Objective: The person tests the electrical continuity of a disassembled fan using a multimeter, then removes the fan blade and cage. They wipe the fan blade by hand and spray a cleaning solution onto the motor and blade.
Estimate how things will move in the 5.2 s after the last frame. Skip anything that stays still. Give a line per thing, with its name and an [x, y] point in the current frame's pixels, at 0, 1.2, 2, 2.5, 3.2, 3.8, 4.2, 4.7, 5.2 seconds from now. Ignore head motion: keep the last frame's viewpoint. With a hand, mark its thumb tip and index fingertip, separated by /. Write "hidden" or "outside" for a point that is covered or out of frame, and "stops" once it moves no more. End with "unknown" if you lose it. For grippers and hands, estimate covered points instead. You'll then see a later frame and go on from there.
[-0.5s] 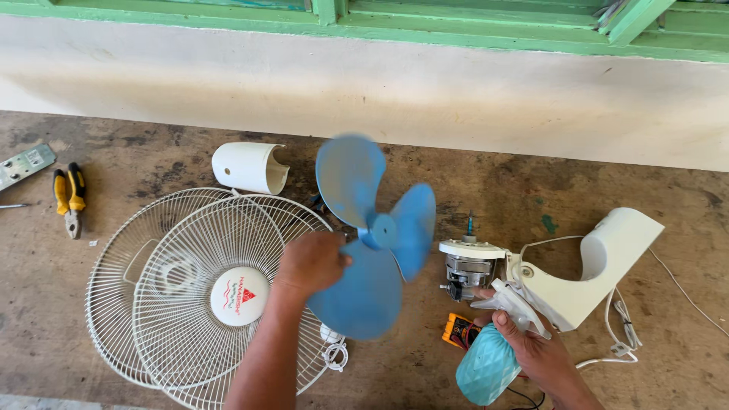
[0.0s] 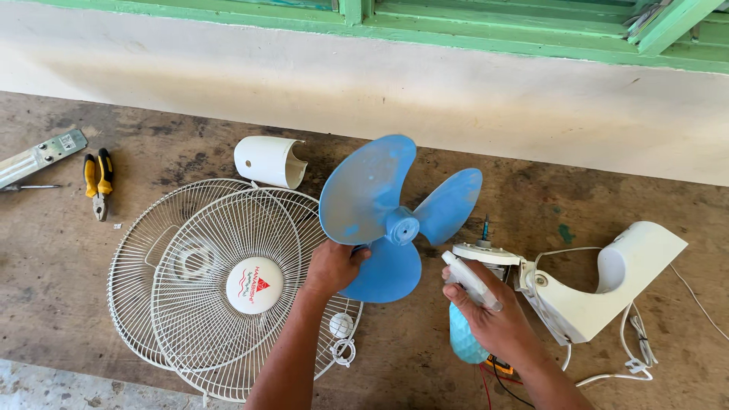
blue three-blade fan propeller: [400, 225] [404, 203] [410, 201] [413, 206] [411, 222] [382, 244] stops
turquoise spray bottle with white trigger: [468, 321] [469, 302] [458, 311] [449, 323] [449, 362] [464, 347] [460, 344] [466, 358] [462, 359]
left hand: [367, 253]/[362, 238] [369, 228]/[358, 227] [372, 225]/[365, 217] [375, 230]/[367, 229] [371, 244]/[361, 242] [366, 277]/[358, 266] [459, 340]/[453, 302] [481, 354]/[492, 324] [476, 344]/[486, 324]
right hand: [447, 289]/[447, 271] [477, 268]/[465, 252] [442, 288]/[449, 264] [436, 299]/[441, 278] [441, 347]/[446, 322] [476, 328]/[468, 299] [472, 340]/[465, 308] [467, 344]/[463, 315] [461, 343]/[453, 314]

